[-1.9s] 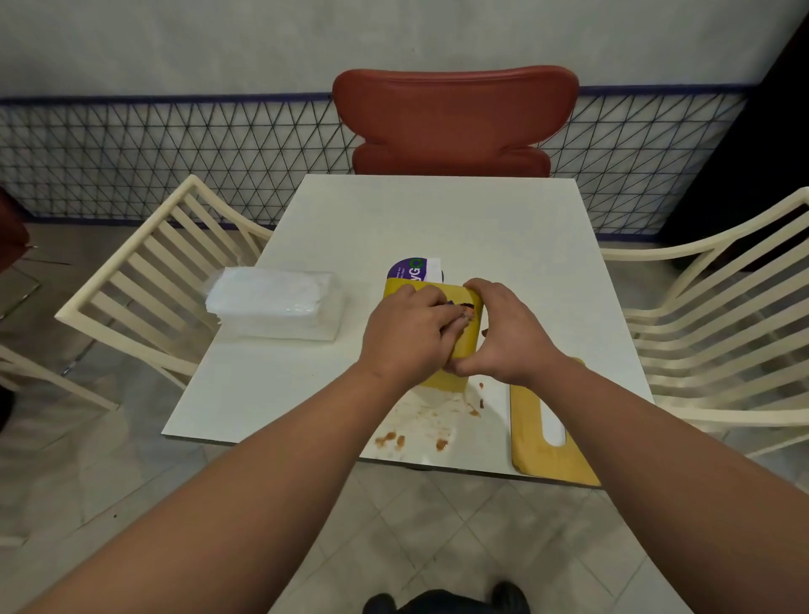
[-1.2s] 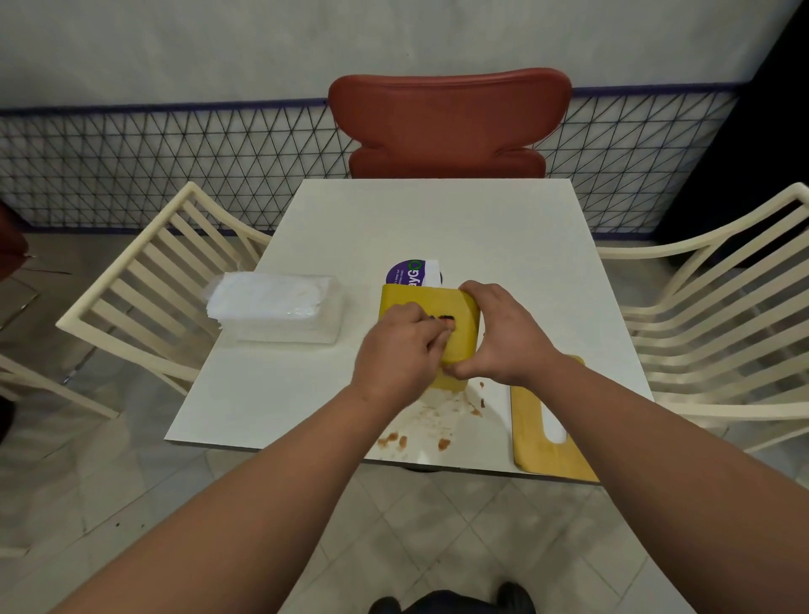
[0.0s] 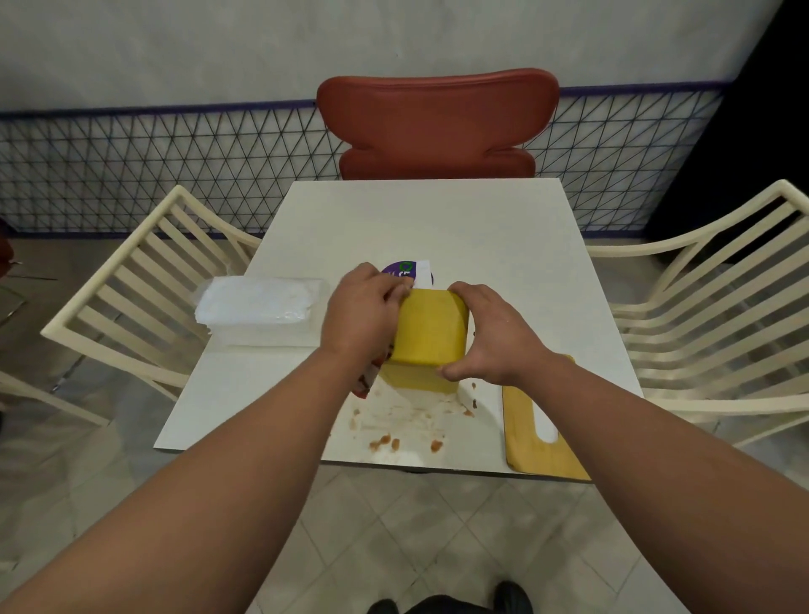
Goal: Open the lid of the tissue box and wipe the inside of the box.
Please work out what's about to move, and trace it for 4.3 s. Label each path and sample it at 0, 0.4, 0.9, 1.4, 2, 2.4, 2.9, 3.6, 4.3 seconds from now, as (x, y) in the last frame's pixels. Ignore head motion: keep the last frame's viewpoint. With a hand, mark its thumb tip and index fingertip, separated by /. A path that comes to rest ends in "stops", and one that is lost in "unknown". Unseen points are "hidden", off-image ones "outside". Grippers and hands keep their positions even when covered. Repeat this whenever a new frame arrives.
yellow tissue box: (423, 337) (416, 334) (418, 335) (420, 335) (422, 337) (423, 338) (415, 337) (402, 322) (417, 375)
patterned cloth: (367, 379) (462, 334) (468, 340) (453, 349) (392, 368) (388, 381) (353, 383) (323, 394) (345, 430)
left hand: (404, 285)/(406, 281) (456, 340)/(461, 336) (460, 348)/(468, 342) (448, 362)/(453, 359) (458, 289)/(460, 287) (440, 298)/(443, 295) (360, 296)/(364, 297) (306, 325)/(313, 335) (336, 370)/(343, 370)
right hand: (441, 369)/(448, 286) (444, 364)/(444, 289) (448, 368)/(449, 286) (450, 367)/(452, 283) (449, 369)/(454, 287) (447, 370)/(454, 288) (438, 380)/(440, 276) (462, 357)/(458, 270) (470, 425)/(472, 335)

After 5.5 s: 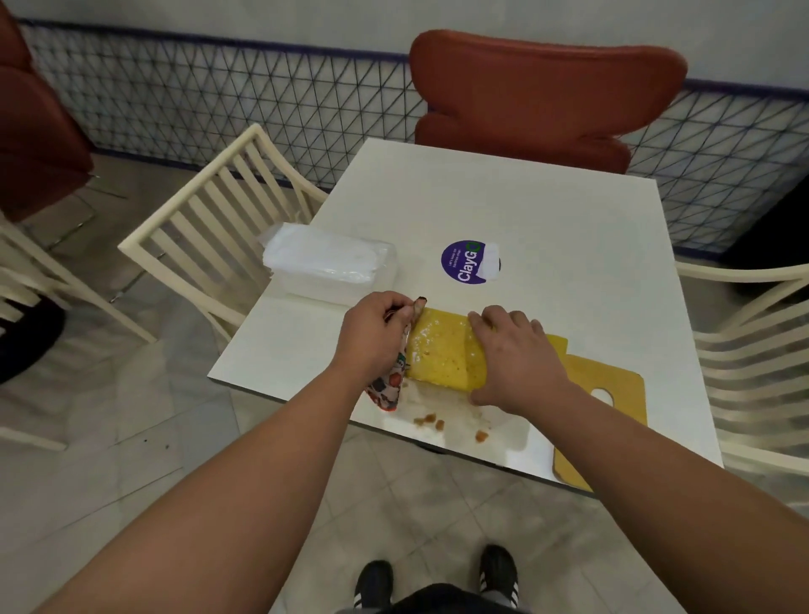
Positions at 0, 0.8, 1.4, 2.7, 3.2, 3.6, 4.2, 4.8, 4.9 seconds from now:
patterned cloth: (391, 377) (433, 312) (445, 320) (389, 401) (420, 340) (410, 361) (427, 363) (464, 374) (465, 373)
left hand: (408, 305)/(415, 307) (433, 312)/(436, 310) (442, 324)/(444, 325) (417, 343)/(419, 340) (417, 342)/(419, 338) (409, 369)/(409, 363) (418, 372)/(429, 366) (451, 386)/(466, 379) (452, 386)/(464, 378)

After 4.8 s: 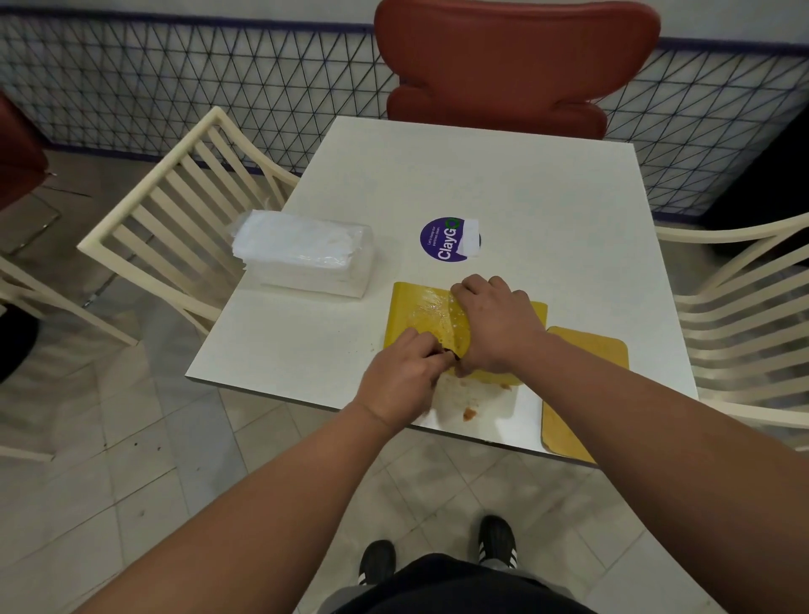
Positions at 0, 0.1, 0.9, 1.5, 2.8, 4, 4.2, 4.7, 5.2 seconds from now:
patterned cloth: (446, 353) (447, 352) (406, 320) (409, 327) (419, 326) (431, 323) (411, 286) (448, 296) (423, 292)
left hand: (434, 366)/(449, 358) (435, 366)/(446, 357) (413, 334)/(407, 328) (415, 343)/(416, 335) (420, 341)/(421, 337) (427, 340)/(432, 337) (408, 293)/(410, 297) (440, 298)/(453, 295) (418, 298)/(426, 298)
right hand: (450, 375)/(452, 290) (451, 374)/(454, 291) (451, 377)/(452, 292) (450, 381)/(451, 293) (470, 377)/(476, 297) (472, 378)/(475, 300) (473, 375)/(476, 300) (473, 377)/(476, 303) (481, 376)/(488, 283)

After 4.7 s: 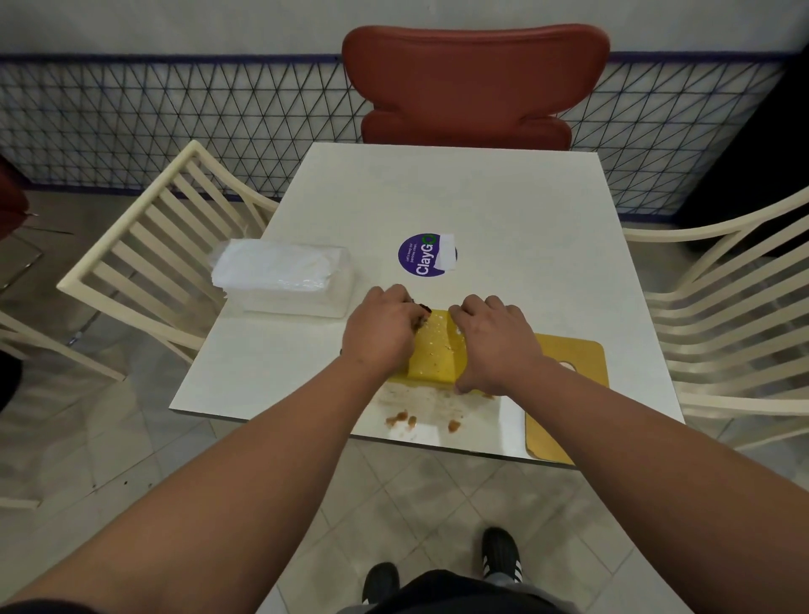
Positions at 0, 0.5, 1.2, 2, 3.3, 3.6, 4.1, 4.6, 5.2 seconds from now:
patterned cloth: (422, 311) (398, 309) (449, 315) (442, 324) (420, 333) (430, 351) (425, 363) (419, 340) (450, 359)
left hand: (414, 314)/(428, 310) (393, 315)/(402, 315) (445, 318)/(452, 317) (430, 327)/(443, 326) (409, 342)/(419, 340) (418, 364)/(427, 361) (412, 372)/(423, 372) (406, 347)/(417, 346) (436, 363)/(448, 364)
right hand: (451, 389)/(450, 317) (459, 388)/(459, 296) (463, 391)/(467, 307) stops

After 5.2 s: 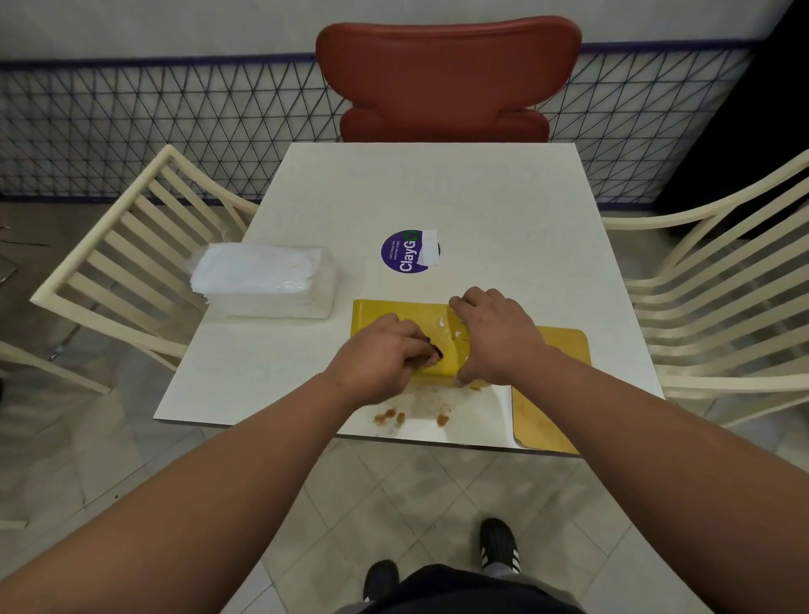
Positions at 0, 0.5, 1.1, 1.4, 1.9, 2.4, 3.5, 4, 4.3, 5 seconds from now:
patterned cloth: (434, 353) (421, 325) (398, 322) (433, 330) (437, 327) (450, 316) (386, 298) (436, 302) (467, 305) (463, 311)
left hand: (420, 358)/(432, 359) (413, 331)/(421, 331) (389, 329)/(397, 328) (425, 338)/(434, 335) (427, 335)/(438, 332) (439, 320)/(450, 317) (385, 309)/(385, 298) (428, 310)/(434, 307) (459, 312)/(467, 310) (456, 318)/(462, 317)
right hand: (448, 382)/(448, 300) (449, 382)/(449, 300) (452, 384)/(457, 295) (453, 385)/(465, 300) (466, 382)/(466, 295) (464, 386)/(477, 298) stops

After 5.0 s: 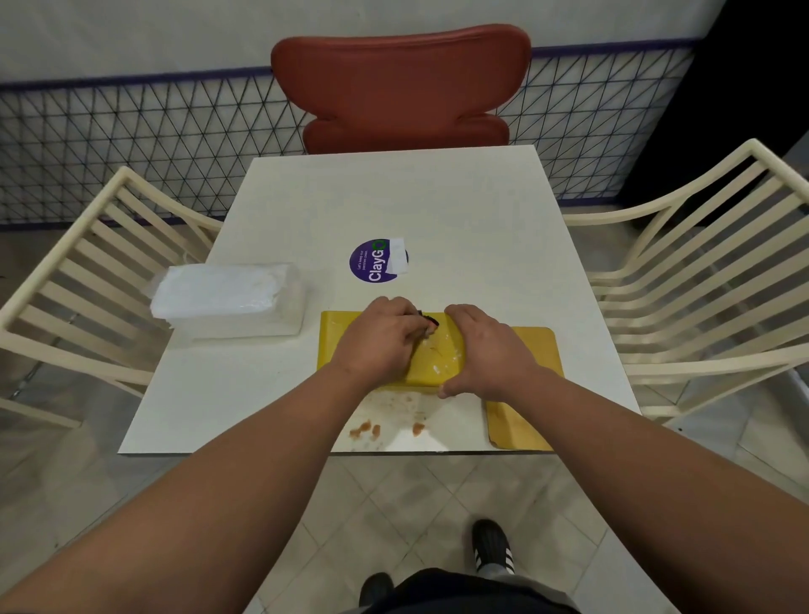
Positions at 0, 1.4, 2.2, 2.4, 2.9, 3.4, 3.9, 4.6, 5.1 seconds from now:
patterned cloth: (429, 320) (435, 344) (445, 311) (467, 363) (465, 354) (443, 340) (334, 399) (334, 392) (334, 387)
left hand: (421, 328)/(428, 326) (426, 360)/(434, 351) (435, 318)/(442, 313) (448, 377)/(465, 375) (456, 379)/(468, 367) (434, 365)/(442, 349) (336, 316)/(341, 313) (418, 327)/(423, 320) (316, 310)/(319, 318)
right hand: (436, 395)/(446, 305) (449, 393)/(446, 301) (451, 393)/(450, 305) (453, 391)/(451, 304) (456, 385)/(450, 302) (453, 385)/(449, 302) stops

